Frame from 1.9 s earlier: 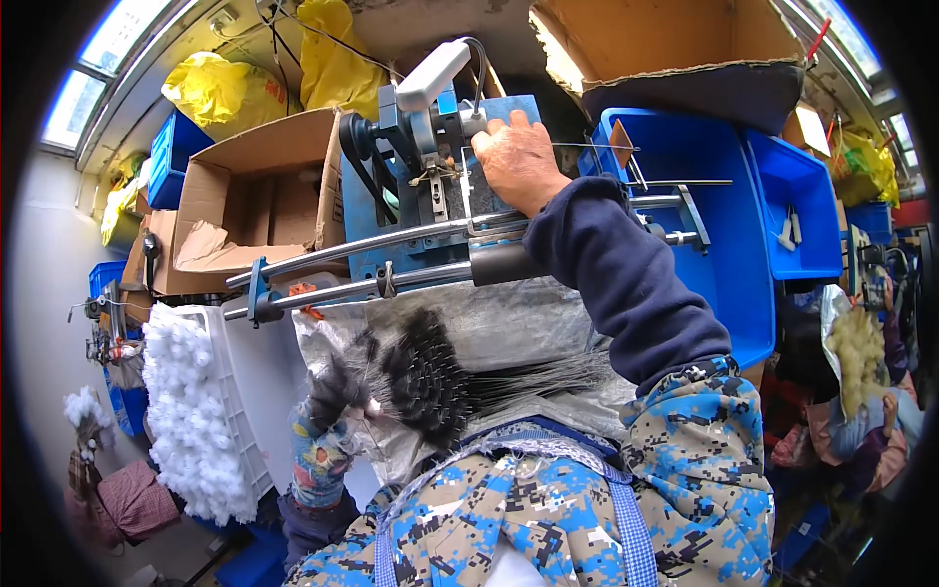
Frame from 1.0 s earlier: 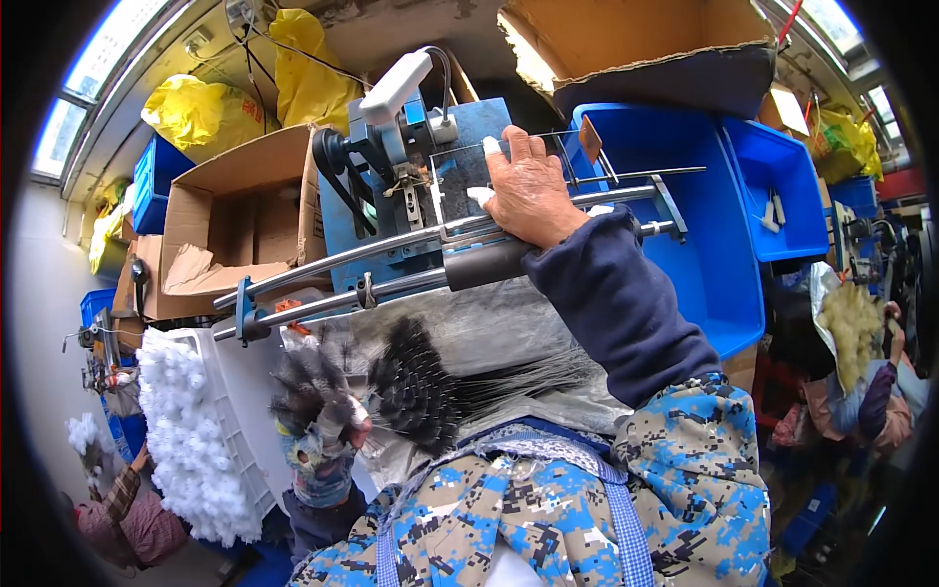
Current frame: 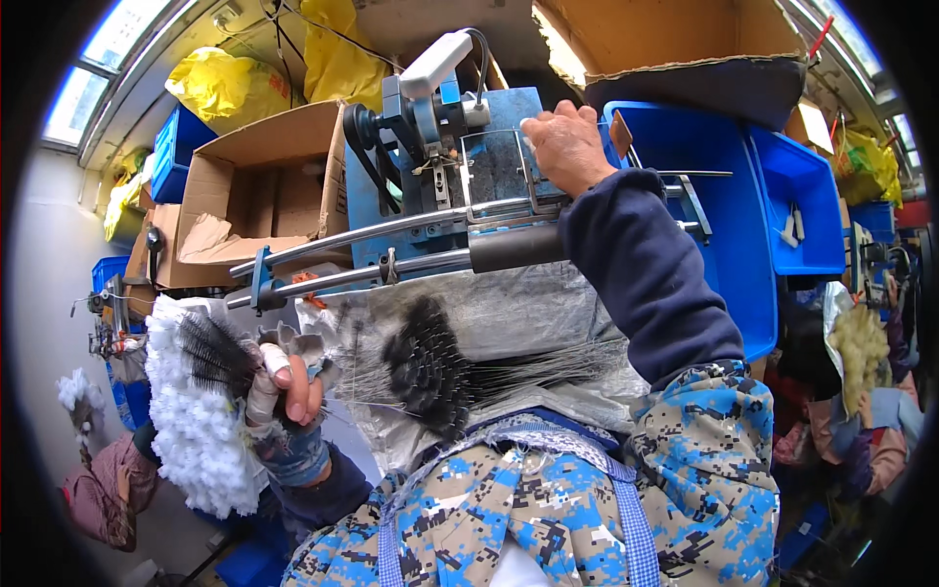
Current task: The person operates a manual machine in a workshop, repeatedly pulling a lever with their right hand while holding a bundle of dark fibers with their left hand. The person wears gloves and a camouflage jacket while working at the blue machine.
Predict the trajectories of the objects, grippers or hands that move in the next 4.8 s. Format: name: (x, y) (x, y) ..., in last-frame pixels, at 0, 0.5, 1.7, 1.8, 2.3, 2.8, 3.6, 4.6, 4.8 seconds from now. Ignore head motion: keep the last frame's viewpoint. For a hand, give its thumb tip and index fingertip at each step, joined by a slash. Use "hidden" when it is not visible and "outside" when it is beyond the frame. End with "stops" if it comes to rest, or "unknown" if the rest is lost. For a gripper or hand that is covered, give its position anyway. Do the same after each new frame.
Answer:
handful of black wire-stem brushes: (227, 357) (402, 329) (381, 321) (381, 320) (383, 320) (379, 320) stops
black wire-stem brush: hidden (448, 309) (553, 133) (552, 133) (548, 130) (498, 136) (515, 132) hidden hidden
black wire-stem brush: hidden hidden hidden hidden hidden hidden hidden (489, 122) (555, 136)
left hand: (261, 376)/(275, 380) (432, 361)/(433, 326) (398, 364)/(400, 333) (398, 364)/(400, 333) (399, 365)/(397, 332) (391, 365)/(392, 331) (385, 360)/(381, 322) (390, 352)/(391, 314) (392, 360)/(398, 331)
right hand: (541, 140)/(536, 132) (463, 326)/(447, 316) (488, 149)/(484, 143) (490, 148)/(484, 142) (481, 144)/(473, 144) (500, 188)/(515, 146) (517, 167)/(531, 137) (517, 140)/(504, 140) (487, 145)/(483, 142)

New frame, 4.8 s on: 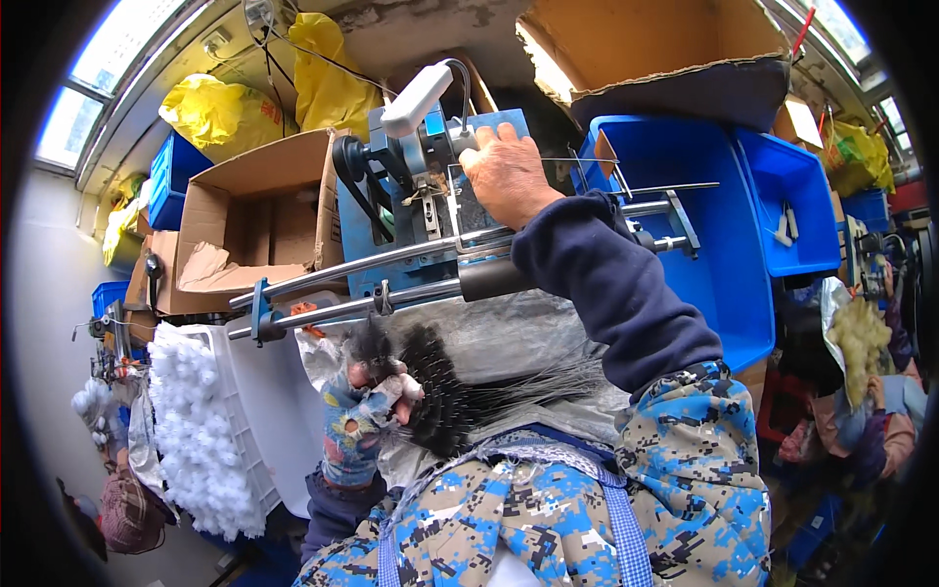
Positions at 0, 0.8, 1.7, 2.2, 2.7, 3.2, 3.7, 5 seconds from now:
sliding metal carriage with dark grip: (494, 277) (494, 277) (464, 283) (506, 275) (496, 280) stops
handful of black wire-stem brushes: (373, 345) (382, 347) (377, 350) (354, 349) (301, 350) (377, 347) stops
black wire-stem brush: (546, 158) (540, 157) (475, 160) (503, 157) hidden hidden hidden hidden
black wire-stem brush: hidden hidden hidden hidden hidden (468, 149) (542, 152) (490, 160)
left hand: (393, 386)/(397, 358) (395, 388)/(383, 350) (383, 387)/(375, 361) (370, 388)/(363, 355) (336, 394)/(340, 358) (383, 385)/(391, 363) (396, 395)/(394, 369) (383, 389)/(381, 363)
right hand: (478, 171)/(475, 168) (475, 174)/(467, 170) (456, 216)/(474, 172) (504, 191)/(517, 159) (518, 322)/(503, 297) (499, 171)/(482, 158) (477, 173)/(473, 170) (491, 209)/(505, 160)

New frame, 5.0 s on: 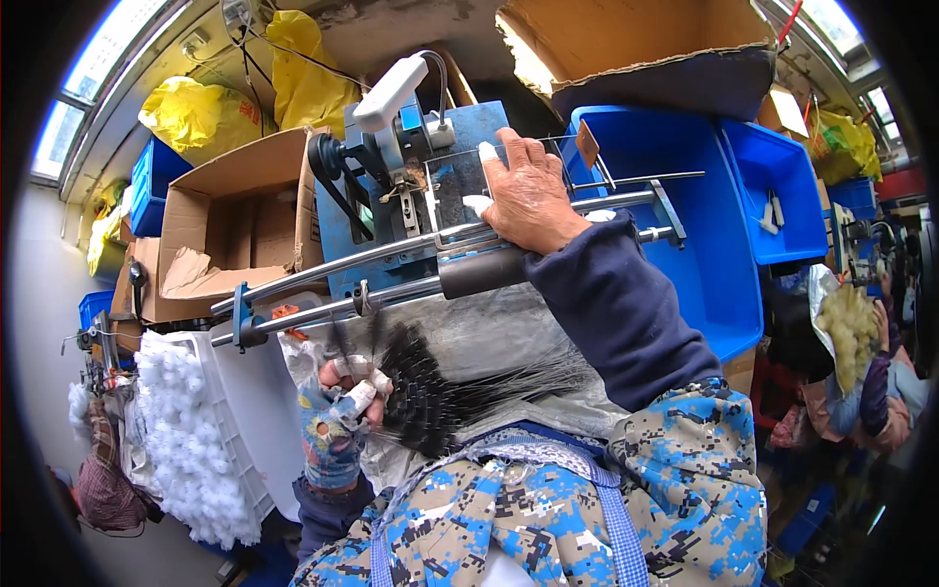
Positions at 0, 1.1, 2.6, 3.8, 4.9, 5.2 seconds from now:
sliding metal carriage with dark grip: (483, 271) (502, 267) (477, 274) (410, 290) (474, 274) (474, 274)
handful of black wire-stem brushes: (357, 343) (339, 330) (362, 344) (358, 346) (406, 383) (389, 373)
black wire-stem brush: (474, 151) (504, 146) hidden hidden hidden hidden
black wire-stem brush: hidden hidden (534, 149) (431, 158) hidden hidden
black wire-stem brush: hidden hidden hidden hidden (423, 345) (516, 239)
left hand: (367, 388)/(364, 362) (347, 387)/(343, 352) (370, 380)/(386, 366) (364, 379)/(379, 366) (418, 414)/(416, 384) (346, 374)/(312, 336)
right hand: (475, 201)/(489, 151) (524, 167)/(520, 166) (468, 164)/(460, 158) (406, 217)/(428, 168) (448, 366)/(418, 363) (516, 257)/(501, 249)

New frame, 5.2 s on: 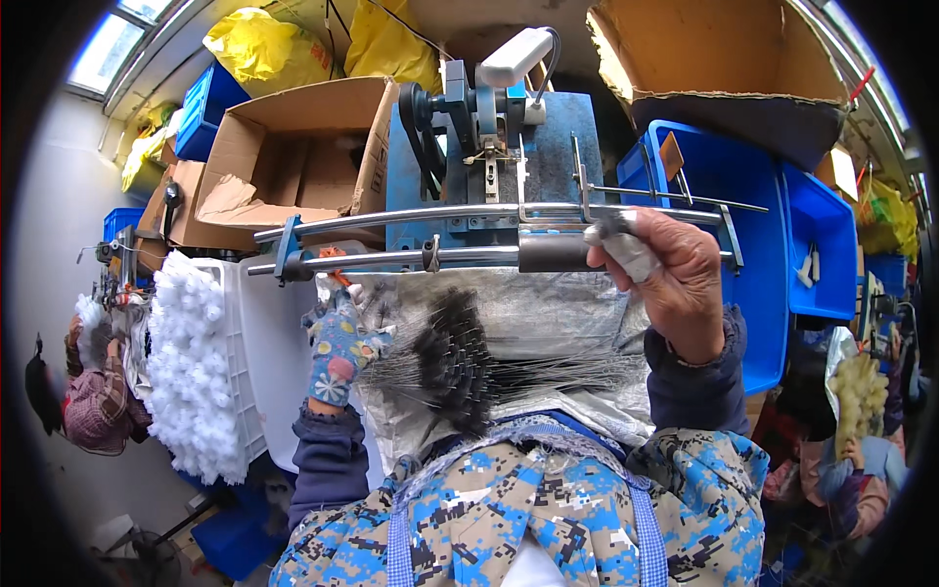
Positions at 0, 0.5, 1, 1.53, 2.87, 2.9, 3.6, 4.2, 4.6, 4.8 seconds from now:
handful of black wire-stem brushes: (445, 335) (419, 319) (401, 307) (418, 322) (424, 318) (424, 317) hidden hidden (415, 322) (414, 295)
black wire-stem brush: (616, 226) (626, 152) (619, 155) (623, 142) (587, 138) (596, 139) hidden hidden hidden hidden
black wire-stem brush: hidden hidden hidden hidden hidden hidden (611, 158) (609, 141) stops
left hand: (382, 330)/(354, 285) (378, 335)/(367, 304) (409, 317)/(409, 287) (416, 332)/(419, 305) (431, 327)/(424, 303) (429, 326)/(420, 302) (439, 323)/(396, 250) (407, 350)/(409, 330) (415, 326)/(412, 314) (412, 323)/(414, 312)
right hand: (613, 244)/(599, 232) (555, 149)/(550, 145) (553, 151)/(548, 144) (552, 145)/(550, 134) (608, 150)/(606, 146) (612, 157)/(609, 156) (612, 172)/(601, 159) (541, 149)/(539, 145) (536, 146)/(533, 142) (535, 143)/(530, 144)

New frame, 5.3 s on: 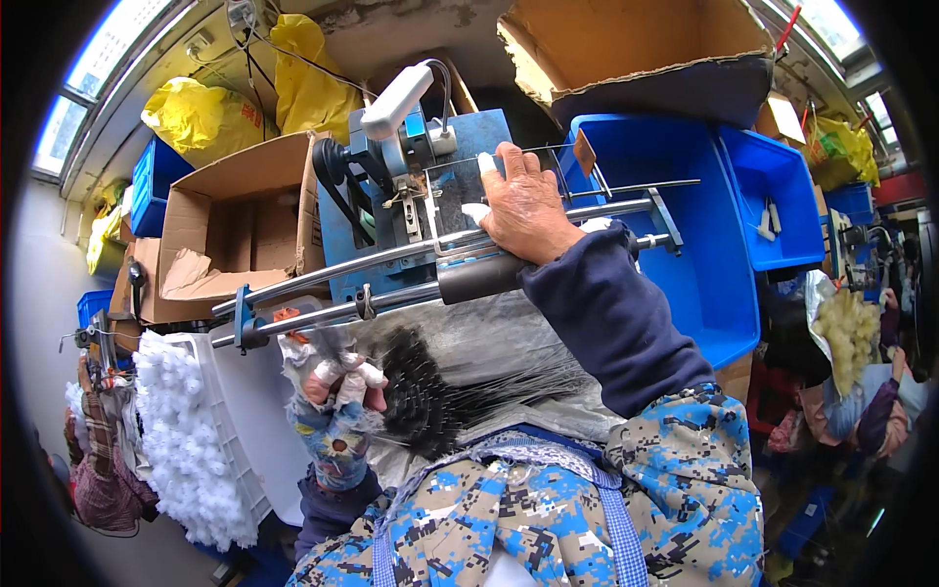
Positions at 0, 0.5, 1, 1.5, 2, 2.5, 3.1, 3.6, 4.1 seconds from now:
sliding metal carriage with dark grip: (480, 279) (427, 289) (495, 276) (489, 276) (489, 276) (489, 276) (489, 276) (489, 276) (469, 280)
handful of black wire-stem brushes: (339, 349) (337, 348) (319, 342) (281, 353) (425, 388) (399, 373) (373, 357) (381, 357) (389, 353)
black wire-stem brush: (472, 158) (431, 166) (497, 154) (529, 151) hidden hidden hidden hidden hidden
black wire-stem brush: hidden hidden hidden hidden (478, 339) (536, 157) (532, 156) (536, 147) (467, 159)
left hand: (348, 376)/(344, 353) (347, 376)/(343, 355) (327, 367)/(329, 349) (285, 383)/(284, 361) (434, 408)/(416, 364) (344, 385)/(314, 354) (350, 368)/(374, 362) (355, 372)/(380, 367) (367, 370)/(381, 360)
right hand: (480, 214)/(491, 170) (427, 224)/(441, 173) (518, 160)/(515, 146) (554, 164)/(549, 164) (470, 366)/(440, 361) (465, 172)/(464, 166) (468, 174)/(463, 167) (461, 170)/(462, 160) (463, 214)/(479, 166)

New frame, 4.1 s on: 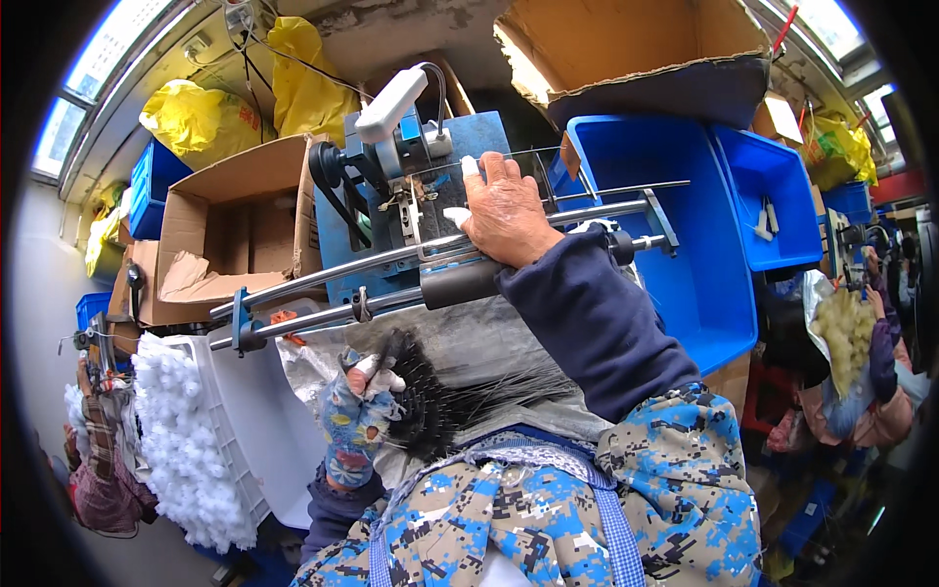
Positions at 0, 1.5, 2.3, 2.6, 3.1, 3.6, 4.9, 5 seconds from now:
sliding metal carriage with dark grip: (462, 283) (475, 281) (475, 281) (475, 281) (478, 280) (401, 296) (480, 280) (480, 280)
handful of black wire-stem brushes: (384, 357) (370, 376) (367, 377) (367, 377) (372, 369) (371, 356) (372, 372) (367, 363)
black wire-stem brush: hidden (546, 246) (523, 157) (523, 150) (470, 161) (421, 169) hidden hidden
black wire-stem brush: hidden hidden hidden hidden hidden hidden (436, 315) (529, 224)
left hand: (363, 373)/(377, 363) (396, 394)/(389, 374) (373, 387)/(368, 374) (375, 385)/(370, 373) (378, 377)/(372, 362) (375, 379)/(359, 364) (394, 393)/(396, 376) (381, 393)/(383, 379)
right hand: (456, 217)/(471, 170) (527, 279)/(488, 282) (458, 175)/(450, 171) (452, 173)/(442, 167) (474, 211)/(487, 165) (401, 227)/(421, 177) (440, 335)/(417, 339) (523, 241)/(489, 244)

